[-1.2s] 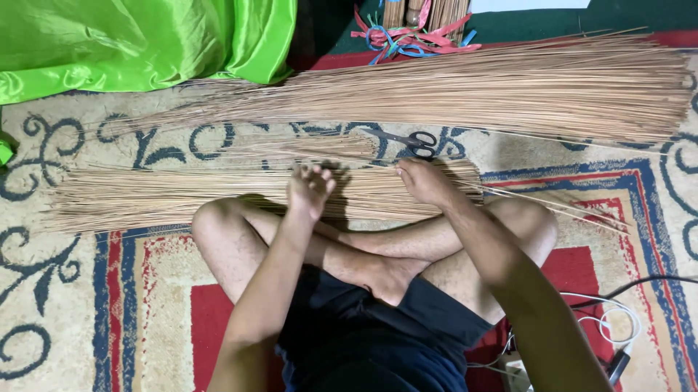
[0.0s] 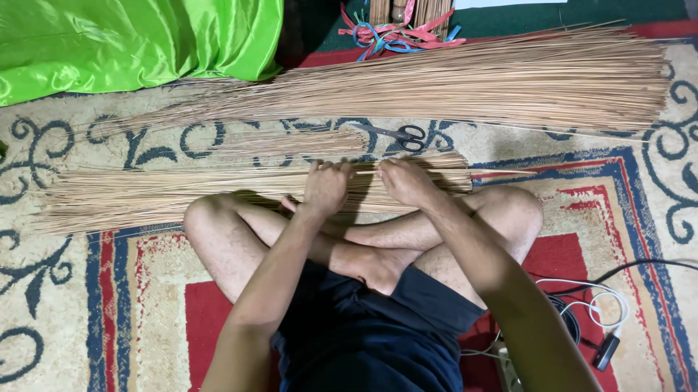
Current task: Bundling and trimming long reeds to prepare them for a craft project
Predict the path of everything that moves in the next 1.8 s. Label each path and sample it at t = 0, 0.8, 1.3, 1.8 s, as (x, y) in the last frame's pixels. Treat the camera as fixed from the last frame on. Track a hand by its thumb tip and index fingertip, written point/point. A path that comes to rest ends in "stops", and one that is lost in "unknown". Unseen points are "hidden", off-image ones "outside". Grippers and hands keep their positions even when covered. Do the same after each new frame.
few long thin reeds: (354, 172) (312, 181) hidden hidden
left hand: (345, 184)/(345, 177) (337, 187)/(343, 179) (329, 197)/(337, 188) (337, 191)/(340, 188)
right hand: (382, 178)/(381, 178) (393, 183)/(390, 182) (394, 188)/(394, 184) (397, 188)/(398, 185)

